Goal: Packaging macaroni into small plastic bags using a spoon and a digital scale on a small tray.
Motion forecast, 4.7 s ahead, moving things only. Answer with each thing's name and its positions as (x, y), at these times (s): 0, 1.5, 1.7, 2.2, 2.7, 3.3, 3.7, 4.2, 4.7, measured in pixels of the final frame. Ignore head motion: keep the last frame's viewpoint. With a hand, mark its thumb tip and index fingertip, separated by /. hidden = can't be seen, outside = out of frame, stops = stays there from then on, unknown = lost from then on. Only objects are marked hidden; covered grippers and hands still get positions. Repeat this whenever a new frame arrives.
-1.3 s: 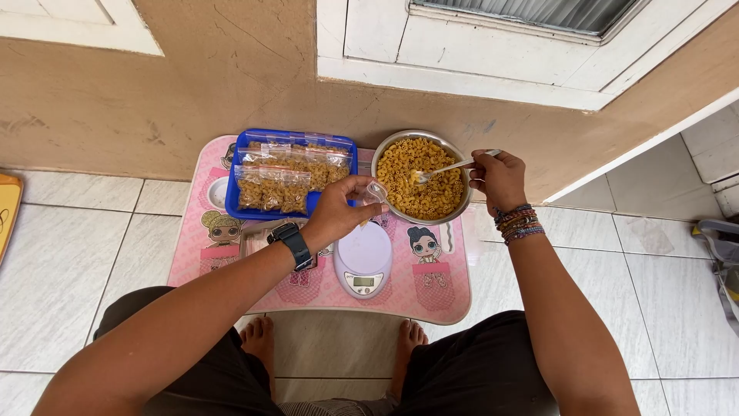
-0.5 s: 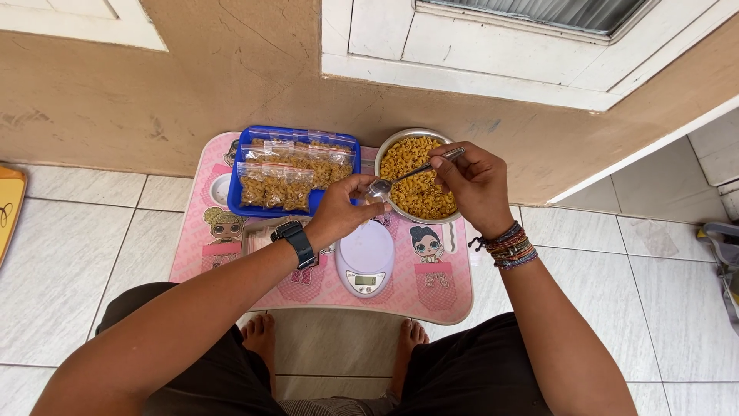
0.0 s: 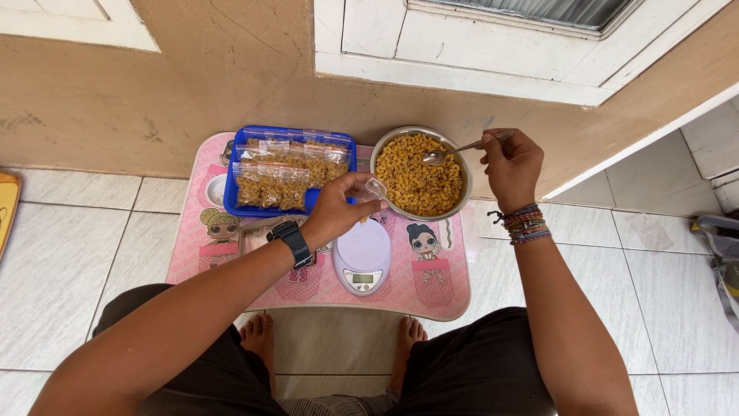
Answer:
metal spoon: (465, 148) (454, 169) (454, 166) (443, 158) (410, 169) (465, 154) (453, 164) (457, 167) (454, 160)
right hand: (488, 136)/(486, 133) (477, 156)/(476, 159) (478, 154)/(476, 156) (469, 142)/(465, 144) (432, 154)/(429, 148) (487, 142)/(484, 142) (466, 154)/(463, 156) (483, 154)/(479, 157) (479, 147)/(474, 149)

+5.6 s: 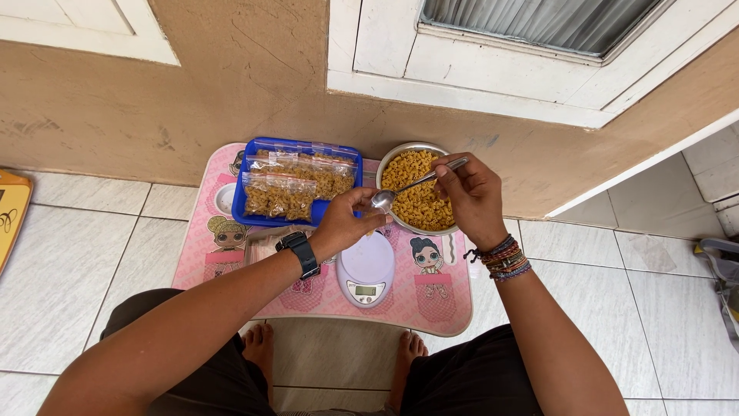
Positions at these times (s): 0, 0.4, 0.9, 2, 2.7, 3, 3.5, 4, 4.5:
metal spoon: (418, 183) (471, 169) (454, 178) (456, 176) (416, 185) (447, 170) (472, 192) (452, 201) (459, 188)
right hand: (443, 168)/(439, 164) (491, 157)/(487, 156) (469, 169)/(465, 170) (483, 163)/(480, 164) (438, 173)/(435, 166) (479, 156)/(476, 154) (496, 177)/(497, 179) (470, 188)/(470, 191) (483, 175)/(480, 176)

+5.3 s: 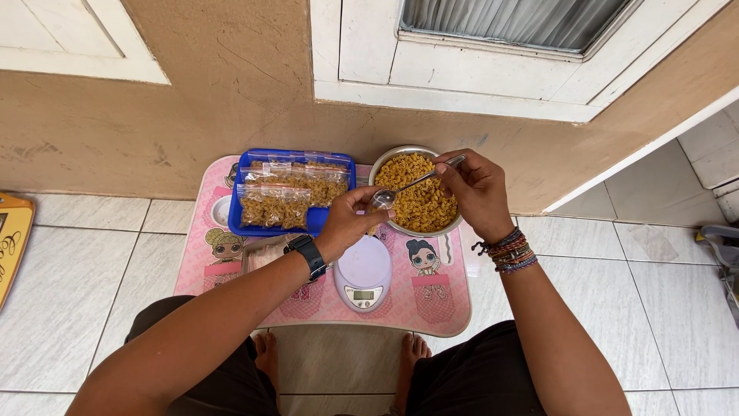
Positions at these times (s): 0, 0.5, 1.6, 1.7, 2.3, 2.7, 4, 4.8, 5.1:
metal spoon: (418, 180) (460, 175) (456, 191) (457, 190) (437, 185) (440, 179) (455, 201) stops
left hand: (393, 217)/(383, 191) (389, 208)/(377, 183) (390, 215)/(379, 190) (390, 216)/(380, 191) (396, 226)/(388, 198) (394, 226)/(390, 200) (381, 224)/(382, 206) (380, 230)/(387, 207) (382, 236)/(389, 210)
right hand: (439, 166)/(438, 160) (490, 163)/(485, 165) (483, 180)/(475, 183) (484, 178)/(477, 181) (467, 168)/(458, 169) (472, 164)/(465, 163) (481, 201)/(486, 204) (408, 206)/(407, 186) (397, 215)/(395, 203)

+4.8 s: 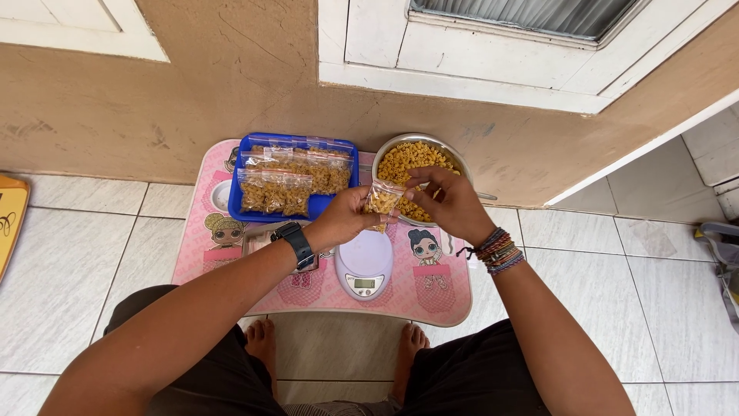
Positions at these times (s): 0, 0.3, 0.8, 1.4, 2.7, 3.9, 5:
small clear zip bag: (383, 202) (383, 208) (385, 212) (384, 214) (367, 250) stops
left hand: (383, 220)/(390, 196) (384, 225)/(392, 199) (385, 236)/(390, 216) (386, 240)/(383, 226) (332, 235)/(338, 213) (333, 241)/(332, 226) (326, 235)/(332, 229)
right hand: (412, 196)/(411, 175) (400, 205)/(398, 193) (403, 202)/(400, 198) (403, 203)/(398, 200) (379, 235)/(374, 230) (385, 214)/(379, 204) (421, 220)/(424, 213)

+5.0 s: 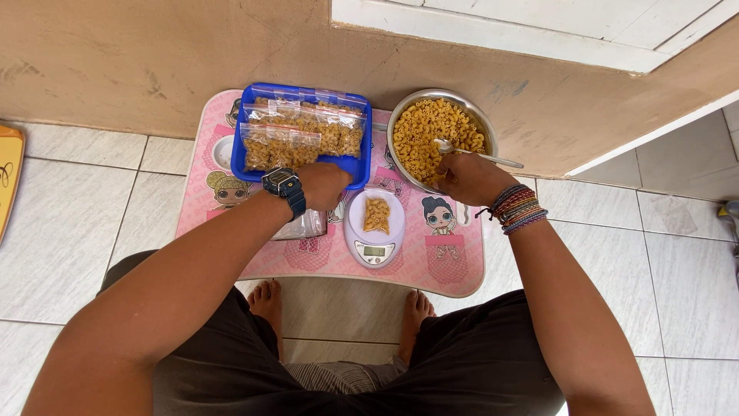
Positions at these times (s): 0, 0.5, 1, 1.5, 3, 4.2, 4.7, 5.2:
small clear zip bag: (376, 211) (376, 211) (376, 211) (376, 211) (376, 190) (391, 181) (400, 173) (396, 174)
left hand: (336, 196)/(341, 189) (340, 202)/(341, 190) (334, 197)/(340, 188) (335, 197)/(338, 190) (359, 213)/(371, 182) (398, 181)/(403, 170) (396, 167)/(402, 161) (400, 173)/(403, 159)
right hand: (438, 184)/(442, 176) (438, 182)/(441, 176) (425, 166)/(424, 156) (392, 191)/(383, 178) (391, 185)/(378, 169) (412, 173)/(411, 171) (418, 158)/(418, 158) (415, 161)/(416, 160)

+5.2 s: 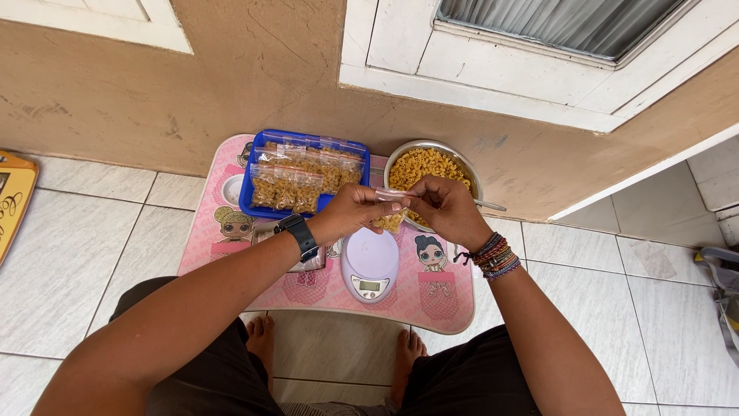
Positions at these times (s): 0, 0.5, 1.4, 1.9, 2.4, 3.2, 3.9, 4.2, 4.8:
small clear zip bag: (390, 211) (392, 207) (386, 214) (388, 215) (386, 218) (389, 227) (388, 231) (388, 215) (343, 186)
left hand: (394, 210)/(397, 198) (393, 206)/(397, 195) (392, 213)/(395, 198) (393, 214)/(395, 201) (395, 215)/(397, 203) (396, 225)/(400, 212) (396, 233)/(396, 228) (393, 215)/(395, 210) (339, 186)/(343, 178)
right hand: (408, 200)/(408, 199) (411, 199)/(413, 197) (410, 205)/(408, 199) (408, 203)/(406, 200) (400, 204)/(400, 201) (395, 208)/(391, 207) (388, 216)/(384, 214) (391, 204)/(392, 188) (447, 177)/(459, 154)

